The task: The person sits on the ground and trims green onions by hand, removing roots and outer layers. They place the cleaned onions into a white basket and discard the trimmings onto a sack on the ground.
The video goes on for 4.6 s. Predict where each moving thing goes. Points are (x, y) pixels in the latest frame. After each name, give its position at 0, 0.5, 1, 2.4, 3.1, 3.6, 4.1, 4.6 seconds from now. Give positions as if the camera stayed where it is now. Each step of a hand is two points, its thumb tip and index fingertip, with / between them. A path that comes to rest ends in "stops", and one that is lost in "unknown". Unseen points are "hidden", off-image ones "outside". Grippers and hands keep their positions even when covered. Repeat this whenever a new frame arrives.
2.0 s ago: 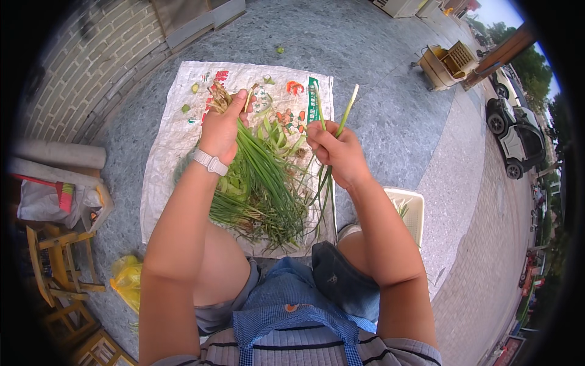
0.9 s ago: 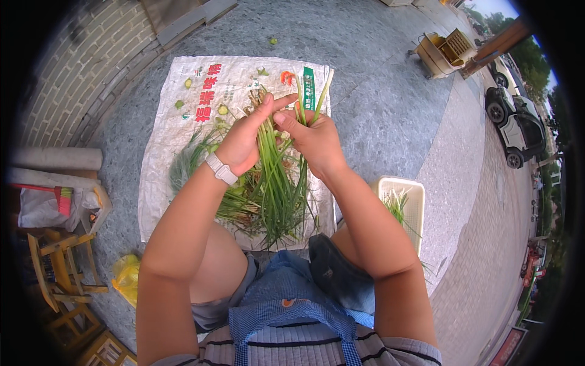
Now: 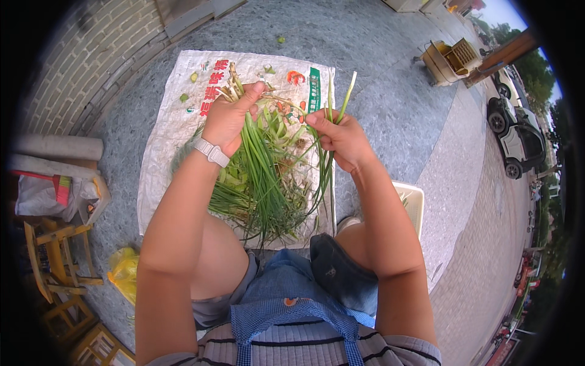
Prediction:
bunch of untrimmed green onions: (255, 148) (247, 139) (266, 147) (258, 155) (247, 159) (249, 160) (252, 160) (255, 161)
left hand: (258, 85)/(264, 90) (230, 76)/(238, 74) (274, 91)/(276, 95) (273, 101)/(275, 98) (277, 109)/(274, 105) (291, 126)/(289, 120) (292, 128)/(294, 118) (292, 122)/(293, 117)
right hand: (310, 117)/(312, 120) (315, 119)/(319, 121) (312, 115)/(312, 118) (312, 120)/(311, 122) (312, 135)/(316, 129) stops

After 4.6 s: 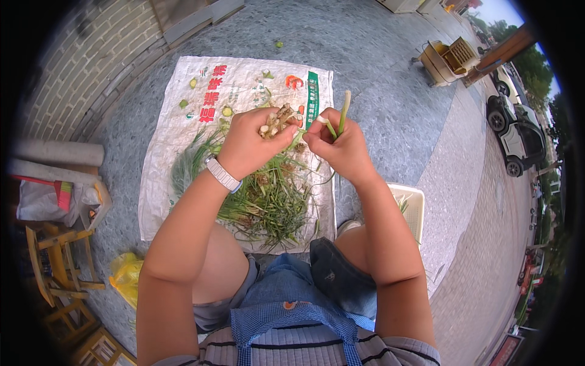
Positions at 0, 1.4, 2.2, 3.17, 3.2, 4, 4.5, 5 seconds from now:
bunch of untrimmed green onions: (252, 167) (259, 171) (235, 145) (259, 171) (259, 171) (268, 172) (273, 167) (260, 162)
few thin trimmed green onions: (336, 138) (335, 138) (343, 137) (335, 137) (335, 137) (325, 141) (331, 139) (360, 135)
left hand: (288, 128)/(289, 123) (289, 119)/(287, 122) (217, 81)/(222, 100) (290, 118)/(287, 118) (290, 116)/(287, 117) (288, 116)/(294, 118) (290, 122)/(292, 128) (266, 101)/(270, 111)
right hand: (307, 140)/(314, 135) (306, 137)/(312, 137) (330, 118)/(325, 121) (306, 125)/(307, 131) (306, 126)/(307, 131) (293, 133)/(293, 131) (298, 131)/(303, 120) (344, 110)/(343, 112)

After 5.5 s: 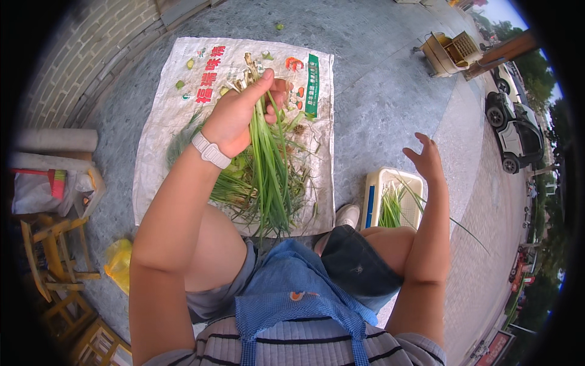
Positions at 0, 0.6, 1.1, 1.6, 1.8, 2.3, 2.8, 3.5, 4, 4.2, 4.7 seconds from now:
bunch of untrimmed green onions: (262, 142) (244, 157) (258, 131) (276, 132) (280, 133) (248, 129) (260, 152) (237, 125) (263, 132) stops
thick green onion: hidden hidden hidden hidden hidden (307, 121) (304, 116) (322, 117) (311, 121) (312, 123) (317, 123)
left hand: (269, 72)/(284, 90) (284, 108)/(284, 109) (263, 72)/(269, 75) (281, 70)/(301, 82) (280, 72)/(304, 85) (259, 65)/(263, 73) (298, 103)/(290, 102) (233, 64)/(237, 68) (282, 80)/(277, 79) (280, 80)/(276, 78) (285, 83)/(279, 81)
right hand: (408, 149)/(419, 134) (319, 119)/(318, 124) (344, 122)/(347, 122) (339, 131)/(338, 128) (284, 139)/(291, 130) (308, 108)/(302, 105) (303, 110)/(307, 107) (309, 110)/(312, 110) (304, 108)/(295, 117) stops

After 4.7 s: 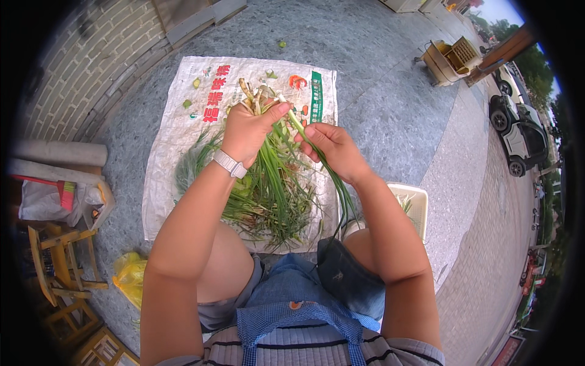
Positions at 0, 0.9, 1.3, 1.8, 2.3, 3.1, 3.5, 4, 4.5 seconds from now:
bunch of untrimmed green onions: (267, 156) (271, 154) (267, 156) (257, 161) (265, 165) (261, 149) (283, 164) (255, 159) (261, 155)
thick green onion: (315, 148) (315, 148) (323, 145) (334, 141) (359, 143) (452, 187) (408, 212) hidden hidden
left hand: (287, 107)/(281, 105) (278, 96)/(276, 96) (276, 101)/(274, 102) (284, 113)/(282, 114) (292, 116)/(290, 115) (254, 88)/(264, 91) (284, 101)/(294, 107) (263, 95)/(268, 99) (268, 95)/(267, 100)
right hand: (306, 130)/(297, 142) (307, 128)/(296, 140) (323, 113)/(306, 123) (303, 129)/(302, 132) (331, 136)/(331, 127) (444, 183)/(456, 172) (304, 164)/(307, 155) (306, 126)/(299, 127) (298, 133)/(300, 136)

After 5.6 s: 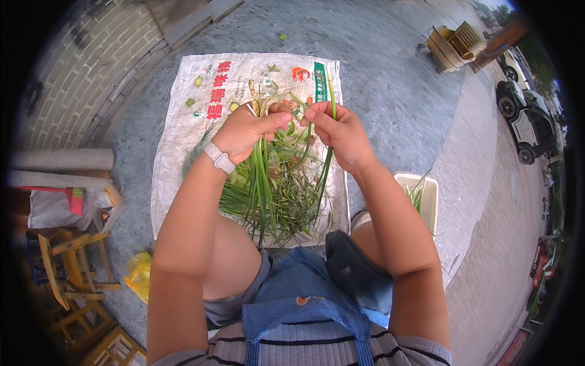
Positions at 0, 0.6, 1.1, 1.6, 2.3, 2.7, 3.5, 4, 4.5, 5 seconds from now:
bunch of untrimmed green onions: (259, 165) (265, 154) (271, 156) (262, 156) (265, 147) (267, 160) (270, 154) (258, 151) (242, 137) (268, 161)
handful of trimmed green onions: (332, 137) (326, 127) (298, 140) (316, 135) (307, 136) (319, 137) (297, 137) (323, 125) (321, 133) (322, 137)
left hand: (288, 114)/(287, 115) (279, 97)/(281, 102) (264, 85)/(275, 93) (278, 95)/(279, 99) (246, 76)/(264, 85) (293, 107)/(289, 107) (248, 76)/(273, 90) (275, 89)/(275, 94) (230, 76)/(228, 78) (288, 103)/(292, 98)
right hand: (310, 112)/(308, 113) (318, 106)/(307, 113) (271, 136)/(273, 135) (293, 117)/(293, 123) (281, 133)/(286, 131) (297, 119)/(301, 125) (268, 137)/(269, 129) (293, 115)/(300, 112) (298, 130)/(302, 131) (305, 116)/(297, 123)

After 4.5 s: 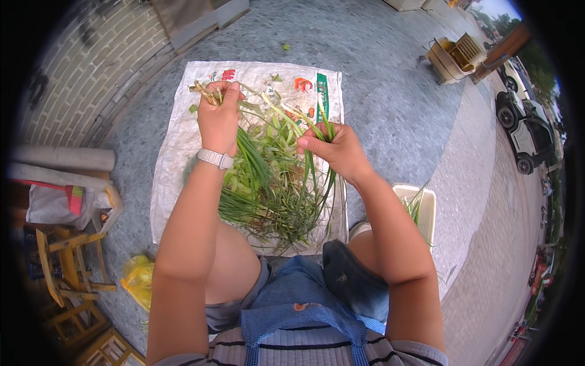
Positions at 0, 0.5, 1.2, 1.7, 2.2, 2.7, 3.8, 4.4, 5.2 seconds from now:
bunch of untrimmed green onions: (245, 146) (270, 170) (263, 169) (260, 173) (258, 147) (272, 172) (255, 167) (239, 147) (254, 145)
handful of trimmed green onions: (323, 145) (323, 149) (323, 149) (323, 151) (322, 145) (294, 152) (319, 149) (327, 140) (316, 147)
left hand: (236, 86)/(233, 87) (291, 115)/(295, 109) (282, 104)/(288, 112) (281, 107)/(284, 110) (242, 87)/(253, 96) (248, 90)/(272, 106) (282, 123)/(279, 125) (239, 95)/(241, 99) (260, 88)/(259, 95)
right hand: (300, 141)/(303, 142) (307, 128)/(299, 134) (305, 125)/(301, 138) (308, 126)/(302, 142) (311, 119)/(305, 132) (272, 158)/(276, 150) (297, 136)/(304, 128) (318, 122)/(306, 128) (300, 126)/(299, 137)

